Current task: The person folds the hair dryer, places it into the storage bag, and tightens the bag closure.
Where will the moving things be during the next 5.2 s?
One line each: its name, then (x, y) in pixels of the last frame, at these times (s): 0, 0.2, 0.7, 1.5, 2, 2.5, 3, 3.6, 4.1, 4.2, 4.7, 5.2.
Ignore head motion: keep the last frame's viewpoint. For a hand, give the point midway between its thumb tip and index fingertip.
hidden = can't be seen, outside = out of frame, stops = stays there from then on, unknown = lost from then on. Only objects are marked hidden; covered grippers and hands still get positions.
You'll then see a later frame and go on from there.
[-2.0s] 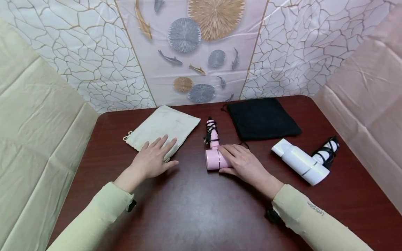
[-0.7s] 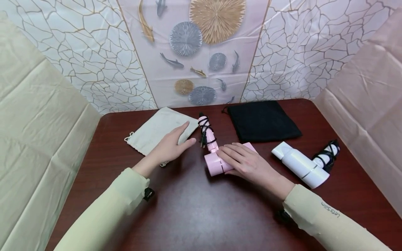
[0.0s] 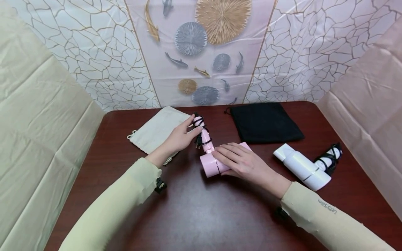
pink folding hair dryer: (217, 157) (215, 157) (214, 157) (210, 155) (209, 154) (210, 154) (207, 154) (207, 154) (204, 153) (203, 153) (202, 152) (207, 149)
left hand: (202, 120) (201, 119) (203, 120) (203, 119) (204, 119) (206, 119) (212, 123) (215, 123) (218, 127) (218, 127) (219, 129) (206, 122)
right hand: (220, 162) (219, 162) (218, 163) (214, 162) (213, 161) (213, 162) (207, 164) (209, 164) (205, 163) (205, 163) (203, 162) (206, 158)

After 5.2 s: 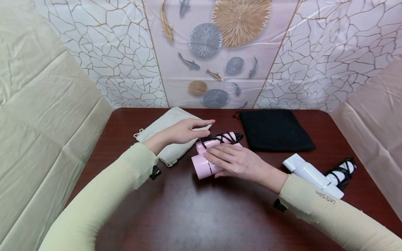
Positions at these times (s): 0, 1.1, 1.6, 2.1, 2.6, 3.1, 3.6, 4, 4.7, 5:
pink folding hair dryer: (215, 155) (226, 158) (229, 163) (230, 166) stops
cream drawstring bag: (173, 132) (173, 132) (173, 132) (173, 132) (173, 132) (173, 132) (178, 136) (178, 136) (183, 138) (185, 141)
left hand: (215, 126) (178, 139) (169, 142) (163, 145) (162, 148) (163, 153) (161, 156) (164, 151) (174, 137) (182, 132)
right hand: (213, 164) (224, 165) (227, 169) (227, 172) (230, 174) (238, 171) (240, 171) (241, 170) (247, 165) (250, 164)

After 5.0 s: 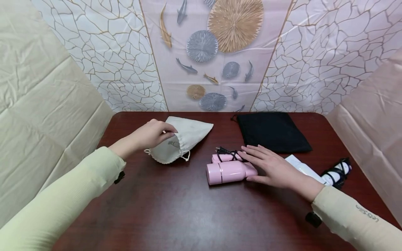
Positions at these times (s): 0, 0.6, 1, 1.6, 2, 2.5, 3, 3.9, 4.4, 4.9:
pink folding hair dryer: (230, 168) (230, 168) (230, 168) (228, 170) (227, 173) (225, 175) (225, 167) (225, 158) stops
cream drawstring bag: (180, 139) (185, 140) (187, 140) (189, 141) (192, 141) (197, 144) (199, 147) (198, 149) stops
left hand: (180, 134) (192, 131) (194, 131) (198, 133) (204, 135) (213, 139) (217, 144) (220, 141) (219, 138) (218, 141)
right hand: (246, 165) (238, 169) (233, 173) (232, 175) (232, 180) (228, 185) (227, 176) (228, 168) (225, 168) (223, 166)

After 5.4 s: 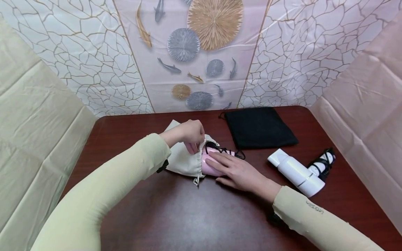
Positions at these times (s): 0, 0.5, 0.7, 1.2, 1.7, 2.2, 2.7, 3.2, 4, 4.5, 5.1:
pink folding hair dryer: (214, 161) (214, 161) (214, 161) (212, 160) (212, 158) (210, 154) (208, 152) (208, 155) (209, 159) (208, 158) (206, 159)
right hand: (216, 169) (227, 170) (225, 168) (223, 165) (220, 161) (216, 160) (211, 159) (211, 163) (225, 150) (217, 148) (215, 150)

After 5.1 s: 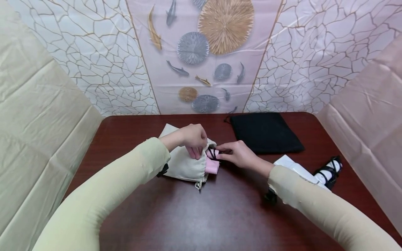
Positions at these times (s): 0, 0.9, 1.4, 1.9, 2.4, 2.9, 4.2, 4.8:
pink folding hair dryer: (212, 162) (205, 168) stops
cream drawstring bag: (183, 157) (178, 158) (173, 152) (172, 152) (176, 149) stops
left hand: (208, 148) (206, 152) (210, 161) (209, 162) (203, 164) (195, 163) (175, 180) (174, 178)

